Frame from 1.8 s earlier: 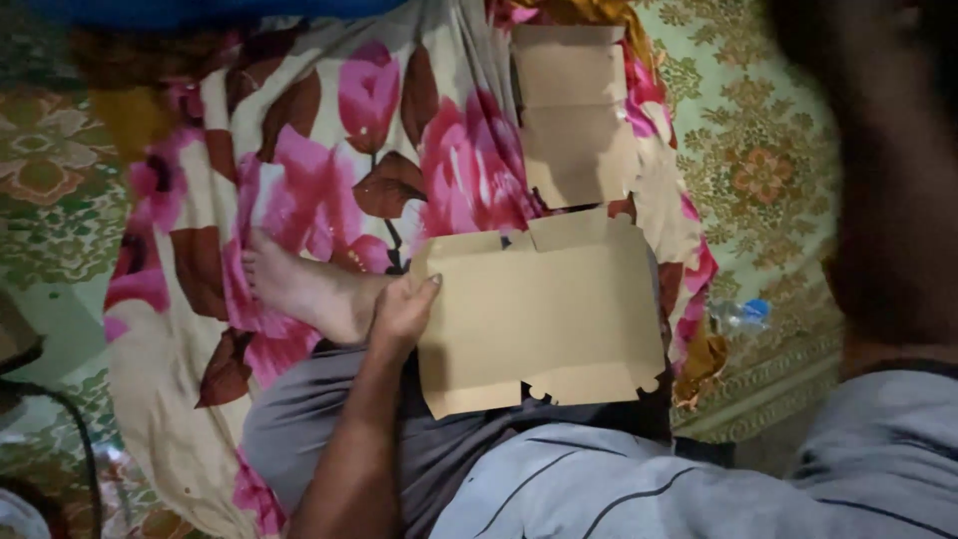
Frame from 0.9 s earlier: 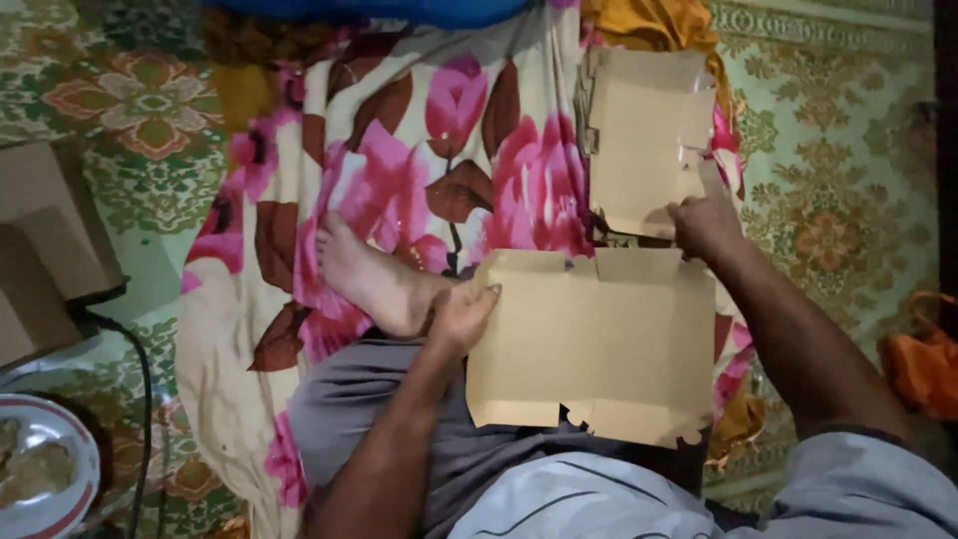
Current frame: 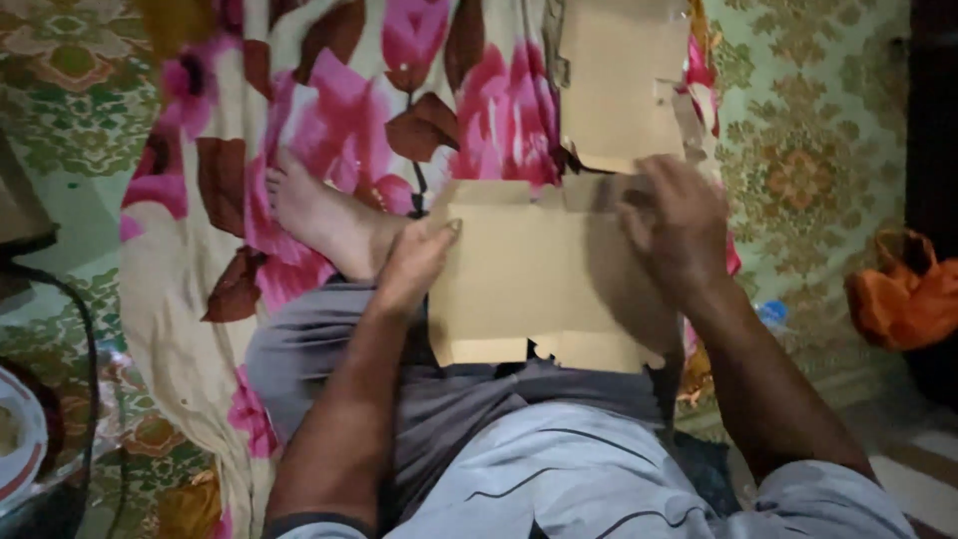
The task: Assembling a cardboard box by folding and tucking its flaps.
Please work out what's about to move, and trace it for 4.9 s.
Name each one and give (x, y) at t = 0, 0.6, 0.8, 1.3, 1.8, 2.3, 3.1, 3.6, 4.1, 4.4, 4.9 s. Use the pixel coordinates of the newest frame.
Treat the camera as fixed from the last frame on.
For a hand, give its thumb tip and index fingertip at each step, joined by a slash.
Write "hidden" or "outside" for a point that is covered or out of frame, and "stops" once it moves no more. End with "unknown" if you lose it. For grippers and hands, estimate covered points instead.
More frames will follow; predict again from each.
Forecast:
brown die-cut cardboard box: (546, 274) (554, 274) (563, 274) (517, 296) (520, 303) (519, 330) (520, 314) (518, 319) (515, 309) (517, 295) (521, 296)
left hand: (453, 235)/(453, 236) (457, 238)/(446, 232) (455, 252)/(445, 239) (409, 280)/(401, 269) (410, 294)/(413, 282) (417, 298)/(422, 290) (416, 290)/(423, 288) (417, 291)/(422, 288) (413, 288)/(420, 280) (406, 285)/(409, 276) (399, 289)/(404, 273)
right hand: (613, 211)/(628, 165) (653, 232)/(656, 214) (661, 234)/(666, 222) (617, 254)/(622, 253) (638, 229)/(661, 196) (423, 255)/(432, 266) (426, 251)/(420, 245) (405, 261)/(400, 251) (441, 254)/(432, 198) (659, 231)/(693, 190) (629, 252)/(619, 225)

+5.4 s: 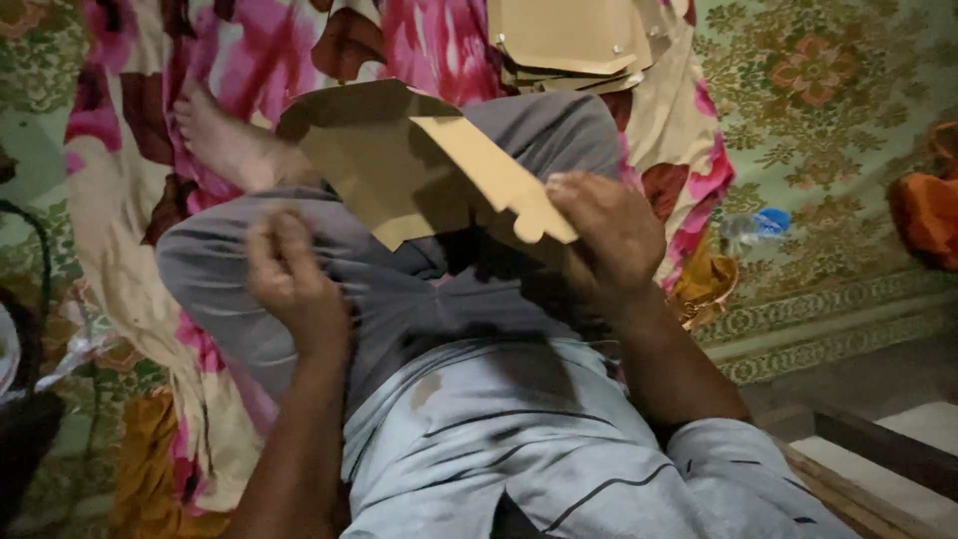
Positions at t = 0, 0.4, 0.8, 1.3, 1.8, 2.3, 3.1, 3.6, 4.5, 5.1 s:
brown die-cut cardboard box: (434, 168) (409, 198) (402, 214) (424, 213) (439, 208) (432, 213) (428, 215) (431, 210) (418, 217) (424, 217)
left hand: (294, 216)/(297, 206) (353, 226)/(404, 230) (412, 249)/(420, 256) (445, 248)/(453, 257) (473, 255)/(480, 269) (478, 260)/(485, 274) (489, 269)/(490, 291) (487, 267)/(492, 294) (467, 287)/(487, 282) (452, 273)/(459, 277)
right hand: (549, 231)/(548, 196) (510, 262)/(490, 256) (496, 300)/(478, 279) (515, 305)/(517, 287) (500, 279)/(515, 241) (510, 277)/(528, 281) (517, 258)/(519, 258) (506, 262)/(523, 261) (527, 275)/(512, 257) (486, 287)/(483, 258)

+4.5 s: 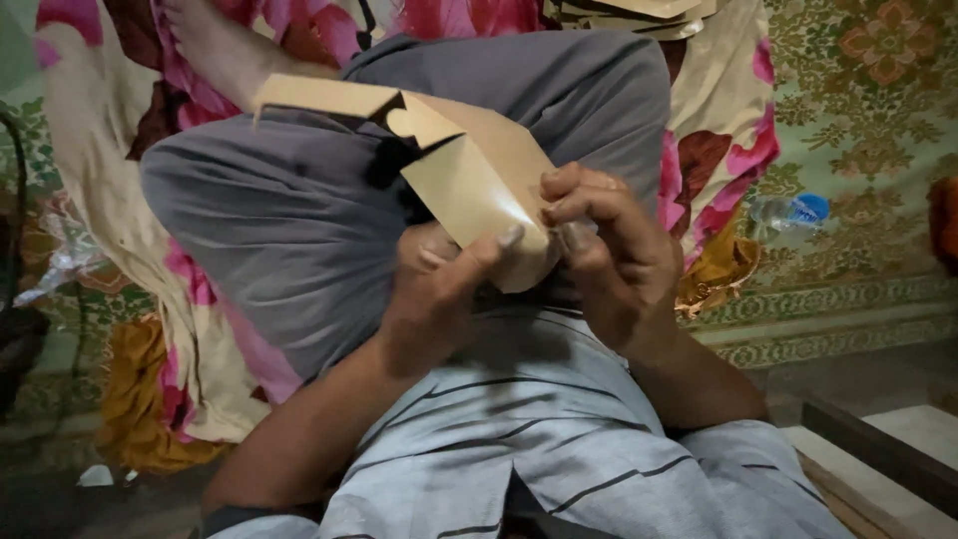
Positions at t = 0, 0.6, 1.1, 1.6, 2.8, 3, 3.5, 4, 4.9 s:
brown die-cut cardboard box: (449, 162) (457, 162) (466, 181) (459, 196) (516, 185) (528, 191) (502, 200) (437, 208) (423, 226)
left hand: (498, 247)/(518, 243) (482, 230)/(488, 234) (471, 278)/(470, 214) (387, 258)/(391, 197) (266, 212)/(340, 208) (274, 224)/(311, 246) (367, 246)/(365, 169) (407, 253)/(452, 192) (411, 250)/(415, 244)
right hand: (568, 240)/(554, 218) (519, 249)/(521, 216) (548, 225)/(555, 182) (574, 200)/(613, 147) (591, 179)/(572, 122) (562, 134)/(567, 110) (456, 258)/(478, 254) (433, 270)/(433, 261) (492, 211)/(471, 165)

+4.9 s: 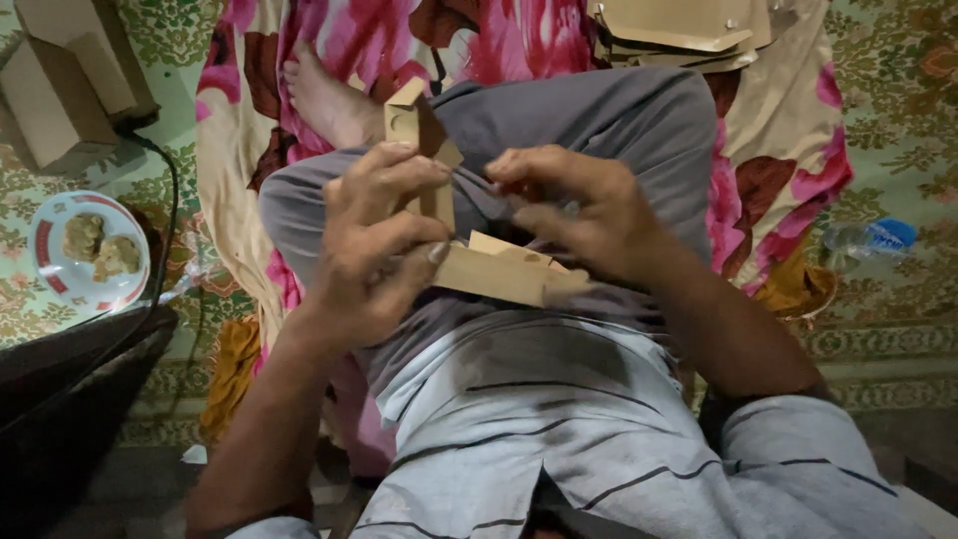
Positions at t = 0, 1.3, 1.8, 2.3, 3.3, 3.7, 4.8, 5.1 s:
brown die-cut cardboard box: (457, 232) (436, 200) (438, 196) (433, 202) (428, 218) (434, 216) (450, 214) (482, 248)
left hand: (445, 253)/(448, 248) (446, 224)/(445, 219) (448, 220)/(449, 207) (441, 209)/(445, 219) (474, 248)/(486, 239) (476, 242)/(497, 243) (479, 205)/(497, 211) (493, 215)/(507, 208)
right hand: (521, 223)/(502, 181) (554, 225)/(556, 183) (532, 195)/(543, 125) (532, 199)/(523, 191) (522, 252)/(529, 222) (517, 235)/(522, 203) (518, 213)/(511, 208) (541, 195)/(549, 205)

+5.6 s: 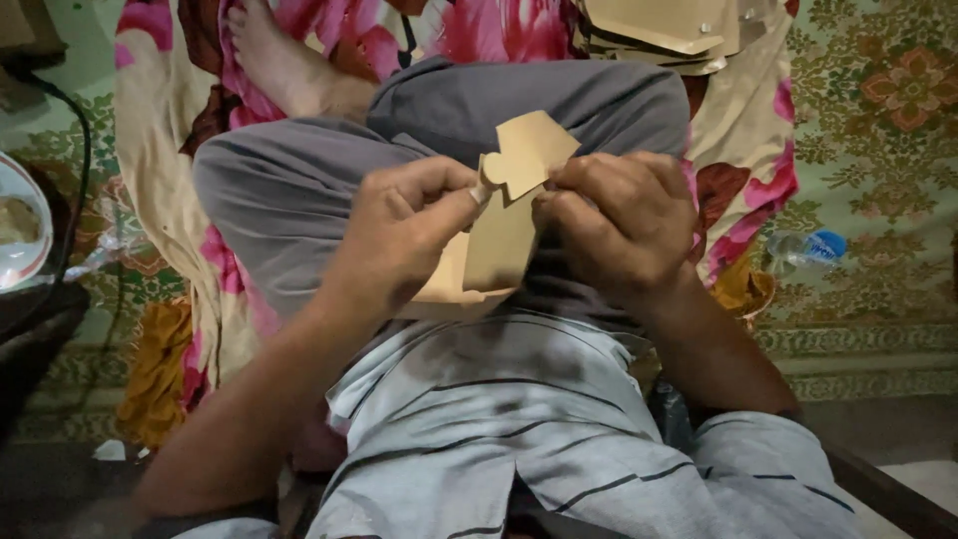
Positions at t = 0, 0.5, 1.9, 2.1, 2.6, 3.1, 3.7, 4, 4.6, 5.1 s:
brown die-cut cardboard box: (491, 232) (512, 247) (530, 251) (530, 252) (532, 255) (534, 252) stops
left hand: (476, 203)/(489, 207) (509, 222)/(524, 228) (546, 224)/(560, 228) (545, 225)/(561, 225) (553, 228)/(561, 235) (541, 229)/(551, 230) (534, 231)/(545, 230) (536, 230)/(543, 228) (534, 227)/(541, 222) (535, 223)/(545, 218)
right hand: (537, 194)/(548, 195) (527, 189)/(539, 182) (570, 219)/(575, 219) (573, 216)/(580, 217) (572, 227)/(581, 225) (581, 218)/(582, 217) (584, 207)/(587, 217) (583, 223)/(579, 224) (579, 226)/(582, 224) (584, 229)/(579, 232)

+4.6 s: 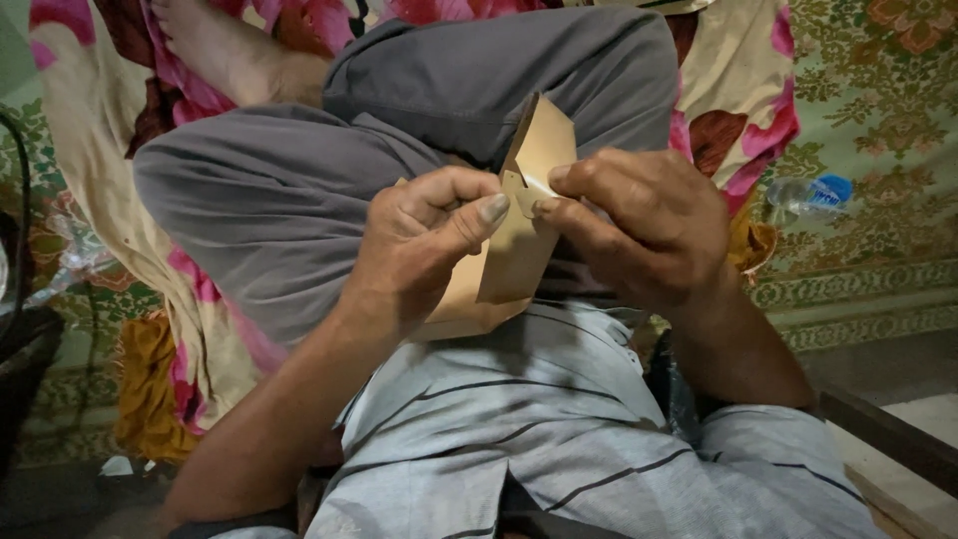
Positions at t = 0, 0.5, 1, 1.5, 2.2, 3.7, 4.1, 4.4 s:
brown die-cut cardboard box: (501, 237) (502, 236) (504, 236) (481, 220) (498, 222) (491, 219) (473, 206) (488, 265)
left hand: (497, 214)/(506, 207) (496, 209)/(509, 202) (485, 198)/(493, 182) (509, 244)/(520, 235) (506, 265)/(511, 258) (513, 262)/(513, 285) (424, 288)/(410, 292) (400, 343)/(393, 339)
right hand: (545, 208)/(547, 207) (551, 211)/(545, 216) (534, 246)/(539, 224) (520, 259)/(535, 216) (540, 263)/(546, 214) (510, 256)/(508, 243) (647, 138)/(630, 99) (614, 145)/(535, 137)

